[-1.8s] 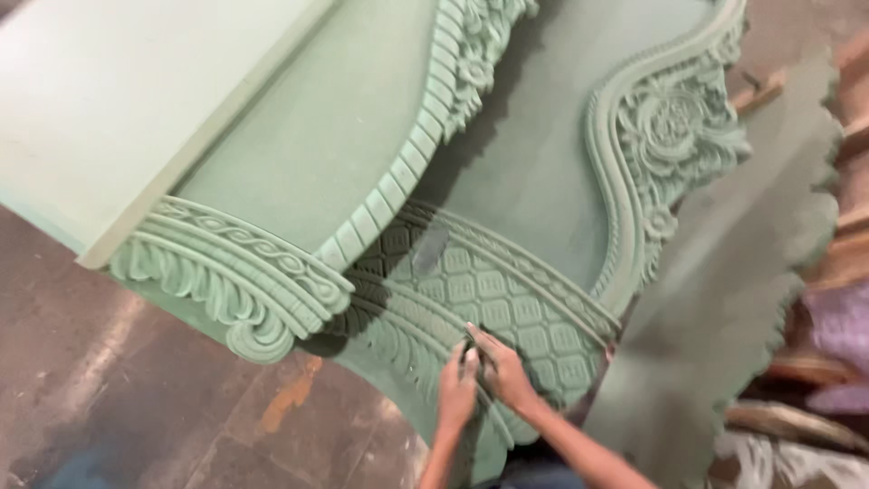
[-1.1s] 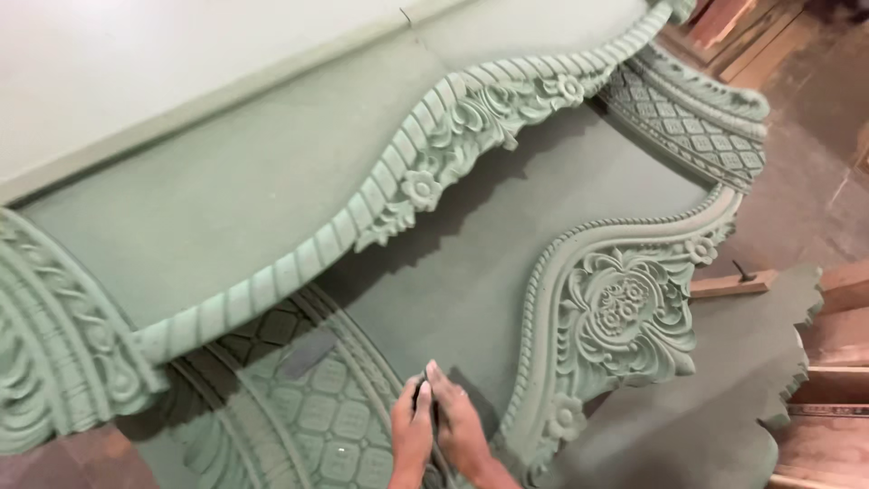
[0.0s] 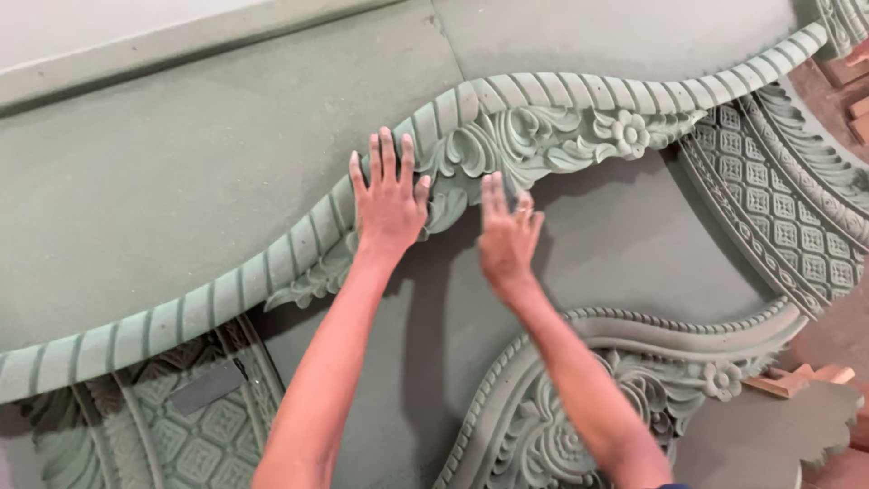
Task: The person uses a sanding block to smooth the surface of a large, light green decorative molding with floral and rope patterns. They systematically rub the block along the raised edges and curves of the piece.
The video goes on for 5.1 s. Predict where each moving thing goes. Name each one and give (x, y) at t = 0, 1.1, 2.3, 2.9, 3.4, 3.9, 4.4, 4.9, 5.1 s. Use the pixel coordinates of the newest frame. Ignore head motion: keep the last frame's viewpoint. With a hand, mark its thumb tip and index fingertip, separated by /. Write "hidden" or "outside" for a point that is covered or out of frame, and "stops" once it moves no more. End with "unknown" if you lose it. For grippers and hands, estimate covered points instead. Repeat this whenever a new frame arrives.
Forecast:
dark gray sandpaper piece: (511, 197) (518, 210) (540, 193) (516, 175) (516, 157) (492, 157) (478, 139) (481, 155) (479, 147)
dark gray sandpaper piece: (390, 166) (388, 164) (396, 158) (391, 151) (391, 166) (393, 166) (400, 158) (415, 160) (402, 149)
left hand: (426, 177)/(404, 133) (421, 172)/(397, 130) (430, 172)/(406, 129) (429, 173)/(405, 130) (424, 178)/(402, 136) (428, 182)/(410, 138) (435, 187)/(431, 144) stops
right hand: (500, 222)/(489, 176) (505, 227)/(504, 172) (524, 225)/(519, 163) (497, 204)/(506, 173) (495, 175)/(499, 150) (479, 174)/(473, 142) (462, 185)/(463, 150) (467, 181)/(450, 143) (482, 190)/(455, 150)

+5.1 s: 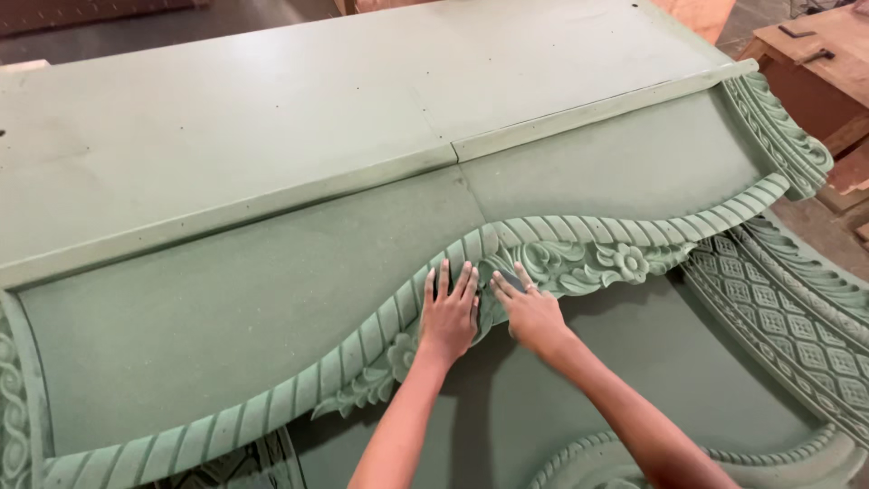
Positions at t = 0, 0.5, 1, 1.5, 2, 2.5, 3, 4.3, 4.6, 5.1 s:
dark gray sandpaper piece: (512, 278) (505, 273) (513, 274) (521, 269) (511, 257) (529, 277) (498, 279) (499, 283) (506, 286) (476, 297)
left hand: (476, 308)/(475, 277) (480, 313)/(478, 281) (477, 307)/(475, 275) (476, 308)/(474, 276) (477, 308)/(473, 275) (474, 308)/(470, 274) (465, 302)/(452, 266) (461, 301)/(448, 267) (458, 298)/(445, 267) (439, 300)/(438, 267)
right hand: (519, 315)/(492, 282) (517, 312)/(493, 282) (517, 314)/(494, 281) (524, 292)/(500, 256) (522, 294)/(499, 263) (532, 302)/(501, 267) (501, 323)/(482, 278) (511, 292)/(503, 271) (504, 304)/(495, 280) (469, 317)/(458, 286)

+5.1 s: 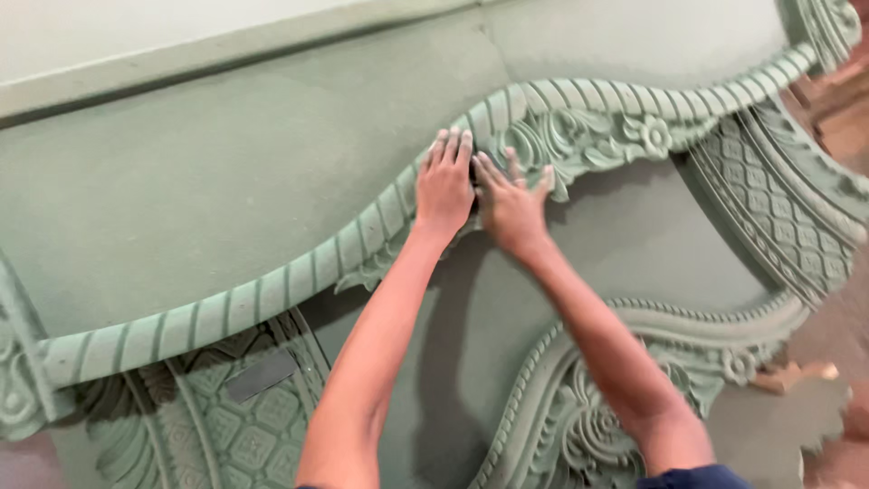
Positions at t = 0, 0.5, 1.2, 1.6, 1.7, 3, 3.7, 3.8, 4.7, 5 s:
dark gray sandpaper piece: (496, 164) (489, 163) (488, 163) (477, 193) (505, 171) (463, 183) (458, 183) (489, 165) (519, 140) (510, 179)
dark gray sandpaper piece: (462, 158) (413, 158) (404, 153) (408, 161) (411, 156) (405, 158) (401, 161) (401, 159) (405, 160) (410, 164)
left hand: (454, 165)/(457, 126) (426, 176)/(419, 131) (423, 174)/(411, 131) (430, 175)/(413, 132) (427, 175)/(413, 131) (421, 173)/(407, 128) (422, 166)/(402, 129) (421, 167)/(401, 130) (426, 166)/(409, 136) (425, 168)/(409, 141)
right hand: (485, 187)/(477, 151) (502, 192)/(479, 159) (497, 197)/(475, 159) (486, 216)/(465, 179) (490, 209)/(471, 175) (464, 185)/(471, 176) (486, 180)/(473, 172) (505, 171)/(487, 156) (522, 160)/(510, 132) (471, 189)/(484, 160)

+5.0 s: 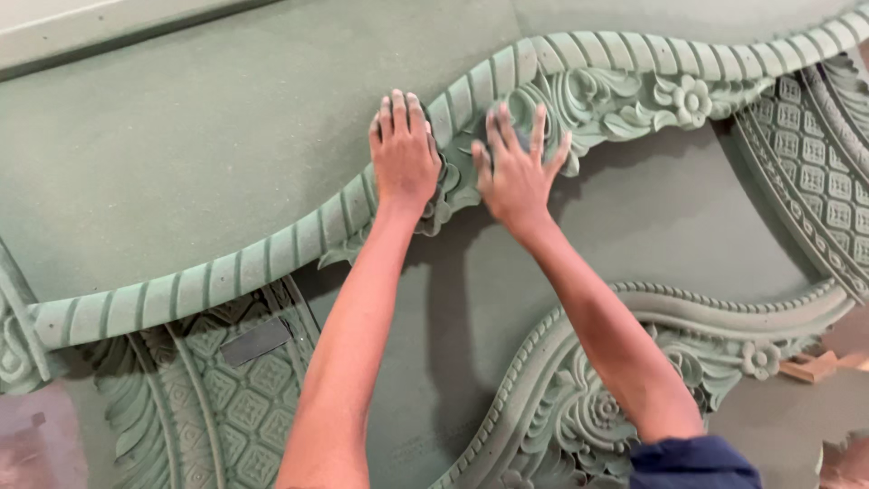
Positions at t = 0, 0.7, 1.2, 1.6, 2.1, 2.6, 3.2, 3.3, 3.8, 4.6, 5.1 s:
dark gray sandpaper piece: (517, 140) (505, 136) (511, 171) (576, 154) (553, 163) (548, 158) (552, 176) (606, 175) (581, 172) (560, 226) (565, 151)
dark gray sandpaper piece: (407, 120) (412, 119) (416, 113) (411, 117) (414, 120) (409, 109) (411, 116) (413, 117) (504, 105) (496, 113) (491, 108)
left hand: (425, 125)/(407, 93) (428, 119)/(411, 88) (430, 122)/(413, 90) (430, 122)/(414, 94) (432, 120)/(415, 88) (431, 120)/(410, 88) (429, 122)/(411, 91) (437, 122)/(419, 90) (526, 132)/(525, 95) (523, 130)/(519, 94) (513, 130)/(506, 96)
right hand: (473, 150)/(490, 117) (482, 163)/(503, 123) (497, 205)/(501, 166) (562, 191)/(560, 142) (537, 187)/(531, 144) (549, 190)/(530, 145) (564, 207)/(547, 168) (593, 206)/(586, 164) (559, 206)/(571, 151) (565, 254)/(566, 193) (542, 214)/(545, 156)

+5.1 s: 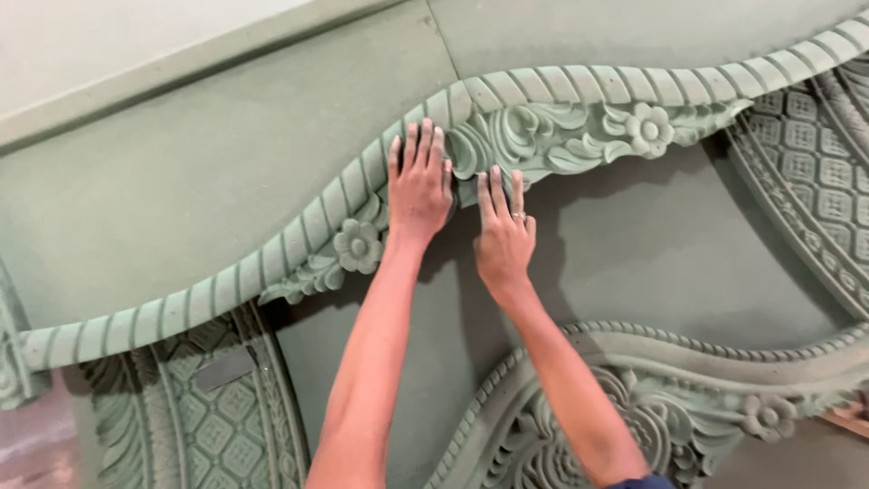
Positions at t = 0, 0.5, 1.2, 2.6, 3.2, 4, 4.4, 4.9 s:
dark gray sandpaper piece: (504, 187) (464, 250) (468, 189) (463, 204) (445, 210) (420, 255) (442, 222) (437, 247)
left hand: (447, 169)/(437, 137) (441, 160)/(430, 129) (429, 155)/(422, 127) (429, 158)/(419, 129) (428, 155)/(417, 127) (420, 150)/(416, 122) (416, 146)/(415, 116) (361, 226)/(372, 205)
right hand: (487, 251)/(478, 194) (480, 278)/(468, 237) (479, 199)/(481, 171) (460, 217)/(468, 224) (453, 228)/(461, 200) (439, 290)/(430, 240) (457, 254)/(432, 203) (453, 287)/(427, 247)

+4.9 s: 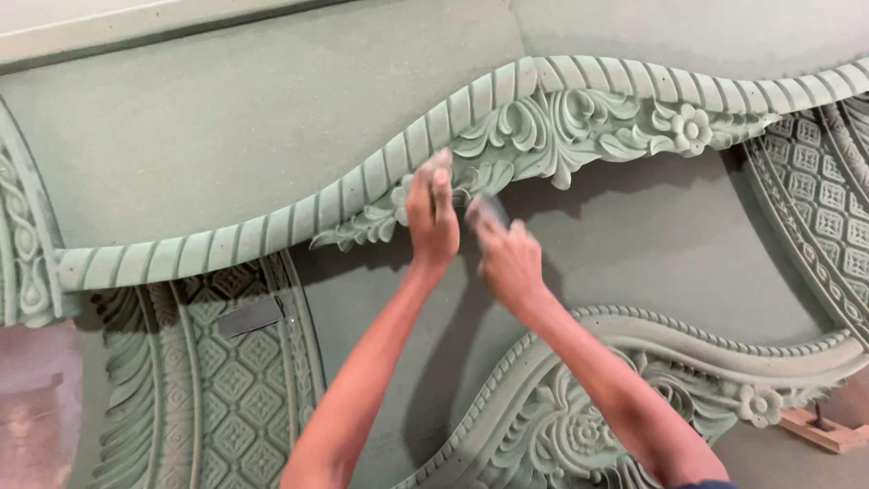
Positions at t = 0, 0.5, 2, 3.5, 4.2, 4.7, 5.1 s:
dark gray sandpaper piece: (489, 212) (536, 197) (585, 146) (589, 157) (584, 147) (587, 150) (588, 140)
dark gray sandpaper piece: hidden (473, 172) (465, 172) (458, 153) (478, 162) (508, 153) (490, 146)
left hand: (439, 175)/(446, 158) (479, 179)/(465, 175) (467, 181)/(446, 179) (458, 157)/(445, 158) (463, 166)/(463, 166) (516, 156)/(501, 152) (492, 158)/(474, 158)
right hand: (500, 252)/(480, 211) (520, 194)/(546, 164) (545, 141)/(583, 122) (542, 148)/(581, 130) (540, 145)/(578, 126) (546, 143)/(589, 121) (547, 151)/(584, 131)

